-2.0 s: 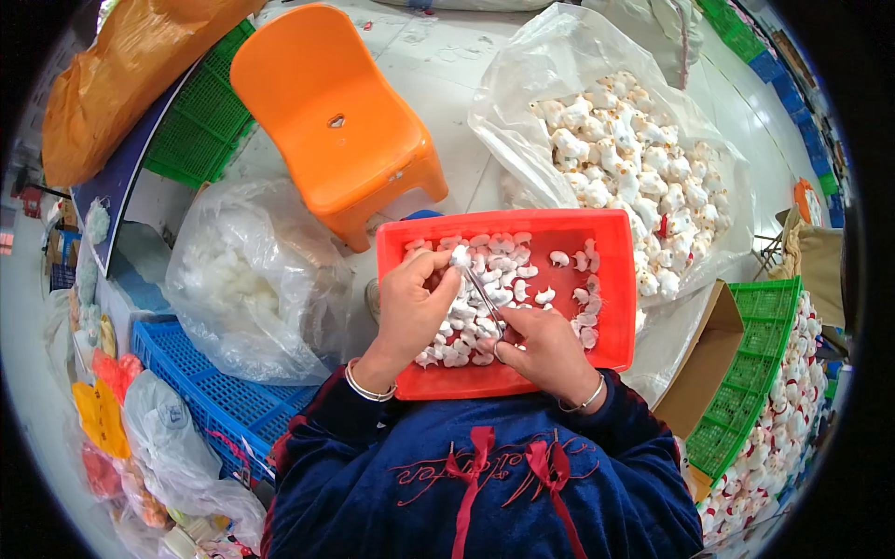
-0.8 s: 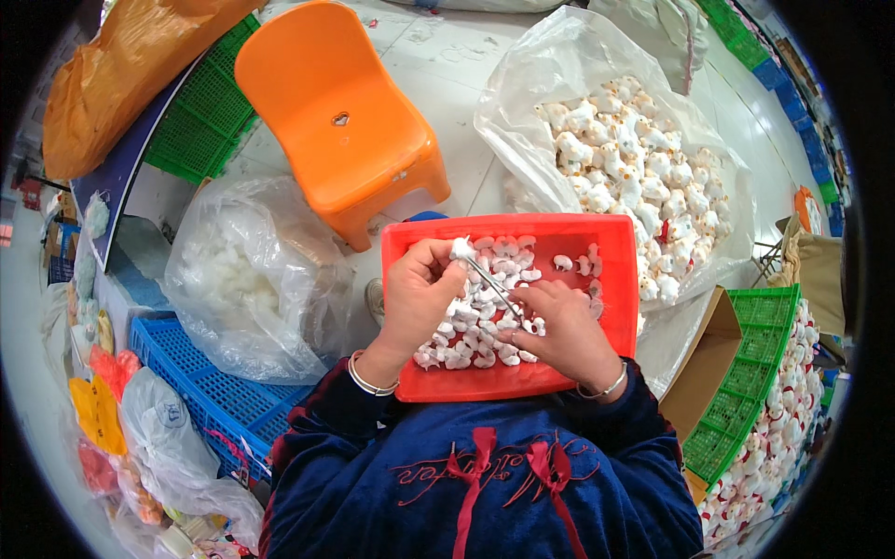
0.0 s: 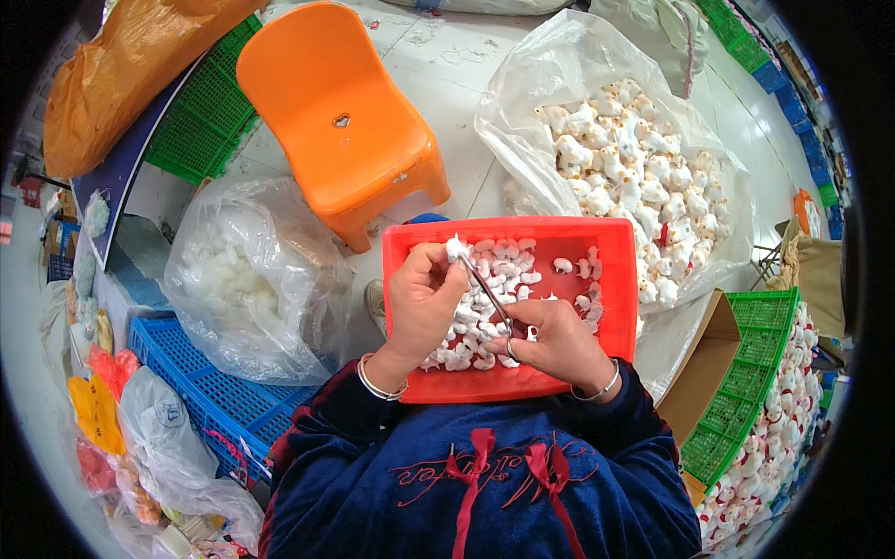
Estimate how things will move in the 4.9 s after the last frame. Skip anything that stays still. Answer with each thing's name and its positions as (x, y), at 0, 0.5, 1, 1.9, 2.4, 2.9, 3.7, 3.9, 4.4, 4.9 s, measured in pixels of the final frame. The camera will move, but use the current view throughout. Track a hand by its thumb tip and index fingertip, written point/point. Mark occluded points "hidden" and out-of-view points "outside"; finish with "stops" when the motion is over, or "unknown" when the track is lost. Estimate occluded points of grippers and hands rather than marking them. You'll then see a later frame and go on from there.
metal forceps: (491, 296) (511, 289) (505, 284) (519, 298) (512, 291) (504, 295) (511, 291) (513, 295) (547, 284) (525, 262)
small white fabric piece: (456, 249) (461, 265) (458, 262) (473, 285) (476, 248) (468, 255) (465, 256) (472, 263) (469, 266) (493, 290)
left hand: (461, 265)/(460, 257) (457, 265)/(468, 257) (456, 267)/(467, 255) (467, 285)/(477, 277) (473, 273)/(479, 259) (476, 272)/(485, 266) (469, 269)/(486, 267) (480, 283)/(489, 283) (466, 274)/(473, 271) (492, 297)/(498, 284)
right hand: (492, 351)/(501, 330) (534, 330)/(539, 292) (529, 333)/(531, 284) (552, 329)/(548, 300) (512, 340)/(523, 319) (512, 342)/(522, 319) (527, 331)/(533, 302) (526, 336)/(532, 311) (540, 323)/(544, 299) (503, 295)/(506, 282)

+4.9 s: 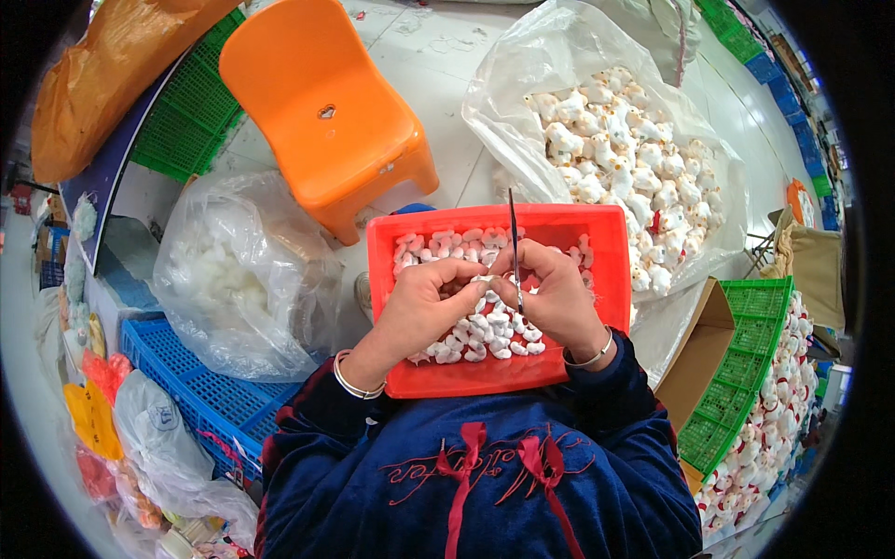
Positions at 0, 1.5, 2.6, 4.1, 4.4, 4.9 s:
metal forceps: (515, 252) (683, 234) (673, 245) (672, 226) (666, 217) (654, 226)
left hand: (481, 288)/(487, 274) (412, 265)/(420, 245) (550, 505)/(577, 546) (241, 288)/(236, 287) (267, 275)/(253, 267) (281, 297)/(272, 294)
right hand: (492, 286)/(495, 272) (656, 263)/(645, 252) (657, 258)/(639, 253) (655, 239)/(643, 236) (653, 236)/(642, 235) (633, 244)/(626, 249)

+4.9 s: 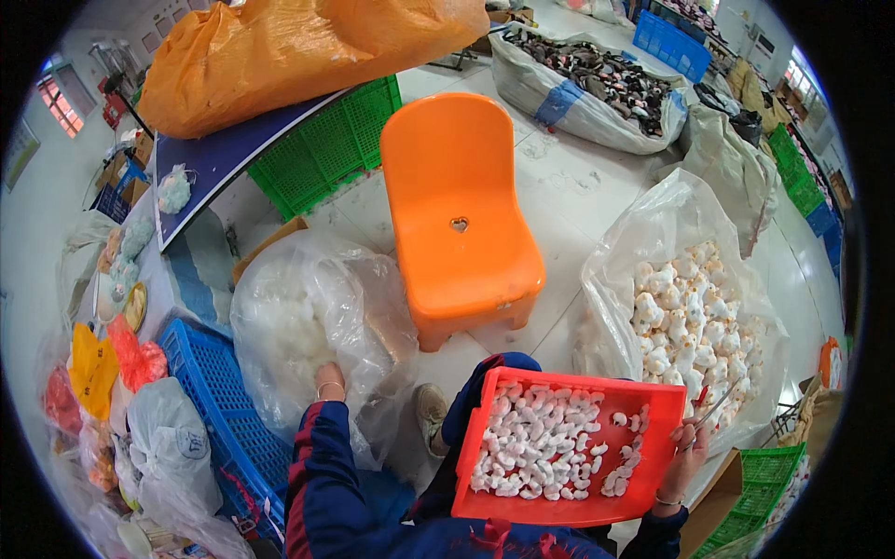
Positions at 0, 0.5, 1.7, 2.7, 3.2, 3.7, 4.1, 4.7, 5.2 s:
metal forceps: (710, 411) (707, 411) (579, 427) (625, 458) (641, 468) (630, 437) (621, 452) (598, 461) (596, 458)
wad of white stuffing: hidden hidden (532, 437) (517, 461) (473, 465) (514, 476) (525, 494) (528, 487) (532, 486)
left hand: (337, 367)/(328, 360) (346, 361)/(346, 360) (546, 426)/(551, 408) (532, 428)/(538, 417) (480, 420)/(490, 415) (538, 422)/(542, 446) (559, 454)/(570, 446) (564, 439)/(567, 435) (564, 439)/(566, 435)
right hand: (690, 425)/(682, 427) (686, 426)/(681, 428) (546, 484)/(558, 443) (653, 477)/(655, 478) (663, 477)/(667, 465) (650, 452)/(653, 437) (642, 484)/(644, 463) (620, 497)/(621, 473) (617, 494)/(619, 472)

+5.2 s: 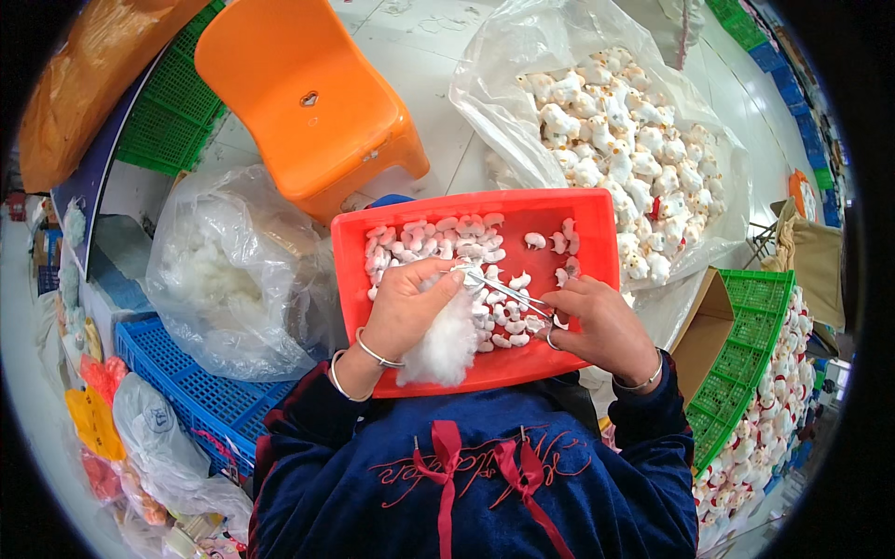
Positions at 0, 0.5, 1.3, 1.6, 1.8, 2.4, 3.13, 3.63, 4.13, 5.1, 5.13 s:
metal forceps: (512, 293) (510, 292) (508, 300) (506, 300) (507, 303) (510, 317) (523, 319) (540, 297) (525, 311) (538, 294) (538, 294)
wad of white stuffing: (442, 342) (443, 346) (441, 344) (434, 346) (431, 345) (417, 355) (432, 359) (381, 348) (432, 361) stops
small white fabric piece: (467, 275) (472, 280) (471, 281) (464, 279) (464, 283) (470, 300) (495, 309) (490, 275) (482, 300) (485, 291) (485, 291)
left hand: (458, 279)/(464, 273) (463, 282)/(469, 271) (455, 276)/(466, 275) (449, 273)/(457, 270) (449, 275)/(454, 272) (454, 295)/(458, 290) (480, 316)/(490, 309) (418, 297)/(422, 282) (466, 306)/(474, 300) (483, 281)/(476, 303) (483, 280)/(476, 302)
right hand: (554, 335)/(547, 306) (541, 336)/(540, 284) (533, 342)/(533, 313) (527, 347)/(529, 317) (526, 352)/(529, 317) (531, 370)/(524, 319) (531, 348)/(537, 318) (566, 337)/(573, 313) (561, 345)/(567, 323) (595, 305)/(589, 290) (595, 304)/(589, 290)

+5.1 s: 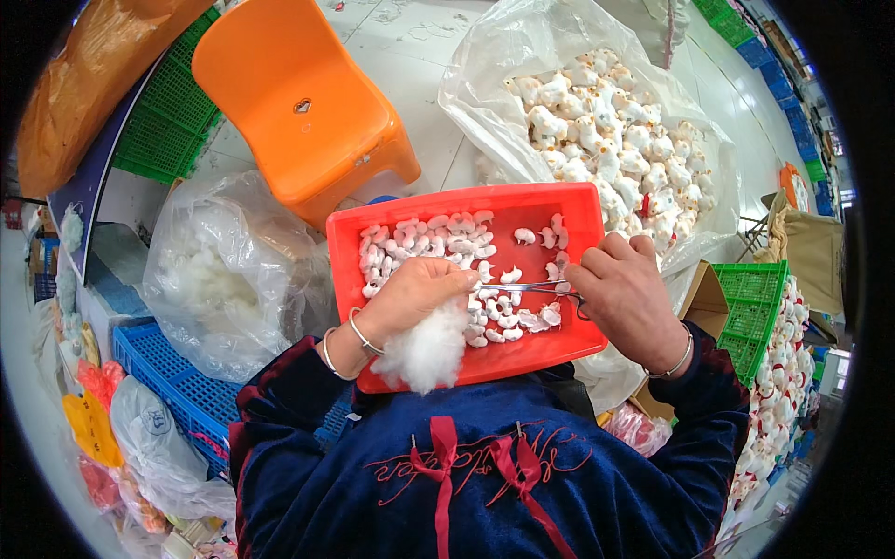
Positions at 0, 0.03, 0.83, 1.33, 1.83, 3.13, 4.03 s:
metal forceps: (529, 286) (529, 286) (508, 292) (505, 300) (509, 304) (515, 321) (521, 312)
wad of white stuffing: (425, 349) (425, 349) (442, 347) (445, 351) (428, 354) (410, 362) (423, 361)
small white fabric piece: (477, 285) (477, 285) (466, 269) (467, 275) (467, 281) (470, 306) (477, 300)
left hand: (475, 275)/(469, 298) (475, 275)/(469, 297) (451, 263)/(461, 271) (459, 270)/(467, 278) (454, 279)/(462, 279) (457, 303)/(459, 304) (473, 309)/(477, 307)
right hand: (585, 295)/(579, 280) (585, 294)/(579, 280) (539, 330)/(546, 307) (521, 341)/(537, 322) (521, 358)/(528, 319) (529, 375)/(522, 333) (532, 352)/(553, 326)

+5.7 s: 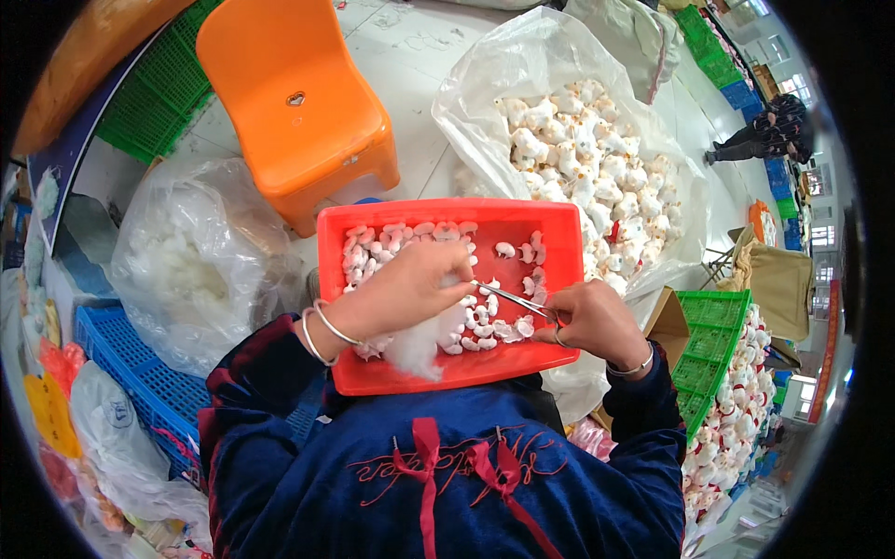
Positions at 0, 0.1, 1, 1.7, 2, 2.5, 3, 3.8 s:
metal forceps: (515, 299) (517, 297) (539, 287) (520, 288) (529, 301) (507, 310) (499, 311) (512, 310)
wad of white stuffing: (420, 345) (422, 343) (428, 339) (437, 329) (420, 344) (415, 348) (408, 352) (428, 357)
small white fabric piece: (473, 284) (475, 283) (486, 277) (466, 246) (482, 265) (467, 297) (459, 297) (466, 291)
left hand: (467, 287)/(461, 282) (470, 291)/(463, 286) (473, 286)/(479, 276) (449, 261)/(447, 248) (463, 278)/(472, 256) (453, 297)/(464, 285) (441, 299)/(458, 292) (467, 302)/(479, 279)
right hand: (541, 336)/(555, 319) (542, 335)/(556, 318) (566, 322)/(584, 308) (516, 347)/(545, 343) (526, 346)/(555, 336) (519, 349)/(540, 332) (517, 346)/(534, 330) (536, 348)/(545, 319)

